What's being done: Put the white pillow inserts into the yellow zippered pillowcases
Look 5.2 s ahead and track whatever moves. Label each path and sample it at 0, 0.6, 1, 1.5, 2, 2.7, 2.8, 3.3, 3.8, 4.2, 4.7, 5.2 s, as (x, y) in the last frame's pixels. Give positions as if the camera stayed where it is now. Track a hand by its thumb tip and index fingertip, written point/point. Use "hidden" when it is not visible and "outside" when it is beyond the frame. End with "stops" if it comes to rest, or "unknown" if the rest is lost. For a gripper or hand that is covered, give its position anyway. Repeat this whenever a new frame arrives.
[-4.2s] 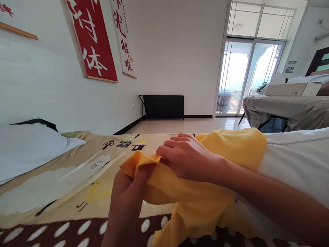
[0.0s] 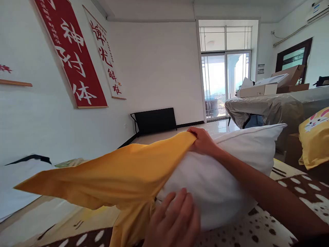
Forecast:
yellow zippered pillowcase: (129, 177) (120, 195) (132, 190) (132, 192) (135, 192) (150, 209) (151, 210) (139, 215) (136, 210) (136, 164) (132, 163) (129, 179)
white pillow insert with navy patch: (221, 182) (236, 191) (235, 188) (236, 194) (236, 196) (241, 212) (242, 213) (247, 219) (245, 209) (233, 174) (211, 168) (208, 172)
left hand: (183, 203)/(197, 195) (206, 186)/(210, 177) (205, 167)/(204, 149) (200, 172)/(200, 153) (194, 171)/(196, 160) (146, 192)/(141, 175) (142, 200)/(138, 179) (97, 189)/(110, 182) (92, 187)/(97, 182) (65, 134)/(74, 135) (94, 133)/(102, 123) (188, 177)/(185, 163)
right hand: (194, 142)/(188, 138) (192, 142)/(185, 139) (195, 143)/(188, 140) (201, 145)/(193, 142) (204, 157)/(195, 153) (203, 176)/(206, 175) (204, 182)/(204, 176) (224, 179)/(211, 179) (199, 172)/(191, 166) (201, 122)/(200, 123) (188, 131)/(187, 134) (170, 145)/(172, 147)

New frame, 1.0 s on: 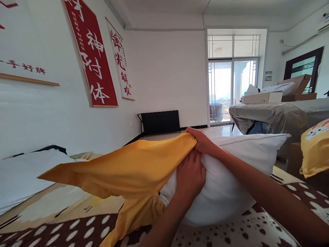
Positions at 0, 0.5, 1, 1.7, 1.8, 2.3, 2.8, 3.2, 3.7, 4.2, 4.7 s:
yellow zippered pillowcase: (139, 175) (138, 178) (140, 179) (151, 194) (152, 195) (143, 194) (140, 193) (143, 155) (140, 154) (135, 170) (134, 169)
white pillow insert with navy patch: (224, 182) (225, 188) (225, 191) (228, 203) (228, 204) (231, 206) (232, 201) (222, 169) (205, 164) (204, 170) (197, 169)
left hand: (200, 164)/(201, 148) (196, 168)/(197, 152) (191, 167)/(194, 159) (149, 179)/(145, 166) (145, 186)/(143, 170) (112, 171)/(121, 168) (108, 171)/(111, 168) (95, 127)/(99, 128) (115, 128)/(120, 120) (185, 174)/(184, 161) (164, 164)/(163, 156)
right hand: (192, 142)/(187, 139) (198, 144)/(191, 141) (200, 154)/(192, 151) (198, 171)/(201, 170) (199, 176)/(199, 172) (214, 173)/(204, 172) (195, 167)/(188, 162) (200, 125)/(199, 126) (188, 132)/(187, 134) (171, 143)/(174, 145) (173, 142)/(174, 144)

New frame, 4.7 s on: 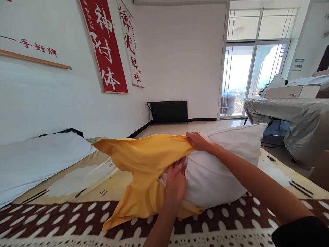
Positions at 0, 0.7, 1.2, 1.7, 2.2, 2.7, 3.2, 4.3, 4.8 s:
yellow zippered pillowcase: (147, 165) (149, 168) (153, 165) (154, 158) (171, 118) (179, 152) (191, 140) (186, 156) (187, 152)
white pillow insert with navy patch: (216, 173) (222, 172) (222, 171) (228, 166) (222, 147) (206, 196) (193, 184) (204, 194) (197, 187)
left hand: (180, 164)/(178, 154) (208, 162)/(207, 148) (214, 171)/(212, 163) (224, 186)/(224, 168) (200, 161)/(197, 154) (169, 181)/(175, 182) (176, 163)/(177, 164) (183, 179)/(188, 175) (166, 172)/(162, 181)
right hand: (188, 139)/(188, 141) (188, 136)/(187, 138) (189, 132)/(188, 134) (197, 126)/(195, 126) (187, 115)/(184, 115) (226, 155)/(226, 155) (225, 173)/(225, 176) (204, 173)/(201, 158) (232, 155)/(227, 150)

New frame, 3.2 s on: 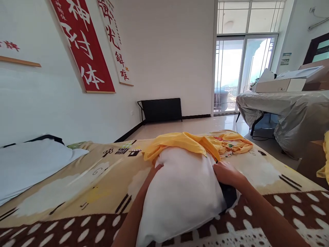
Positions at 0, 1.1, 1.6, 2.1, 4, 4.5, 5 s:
yellow zippered pillowcase: (180, 142) (171, 162) (173, 157) (175, 168) (176, 164) (180, 157) (182, 155)
white pillow insert with navy patch: (182, 191) (191, 205) (184, 196) (198, 207) (191, 203) (190, 200) (191, 197)
left hand: (163, 168)/(166, 169) (167, 191)/(172, 186) (145, 185)/(141, 196) unknown
right hand: (216, 175)/(216, 178) (193, 179)/(189, 163) (222, 156)/(218, 150) (224, 192)/(217, 192) (206, 167)/(204, 166) (206, 167)/(202, 158) (215, 169)/(211, 161)

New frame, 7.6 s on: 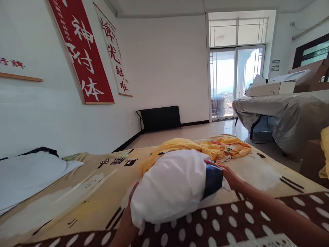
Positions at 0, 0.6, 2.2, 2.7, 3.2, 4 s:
yellow zippered pillowcase: (175, 146) (173, 141) (167, 149) (163, 149) (162, 150) (174, 152)
white pillow insert with navy patch: (175, 184) (174, 168) (177, 182) (169, 187) (171, 183) (175, 179)
left hand: (149, 204)/(142, 182) (128, 171)/(134, 171) (167, 169)/(160, 183) (145, 172)/(138, 189) (157, 181)/(147, 198) (185, 204)/(177, 217)
right hand: (214, 182)/(206, 165) (218, 152)/(212, 151) (169, 225)/(168, 230) unknown

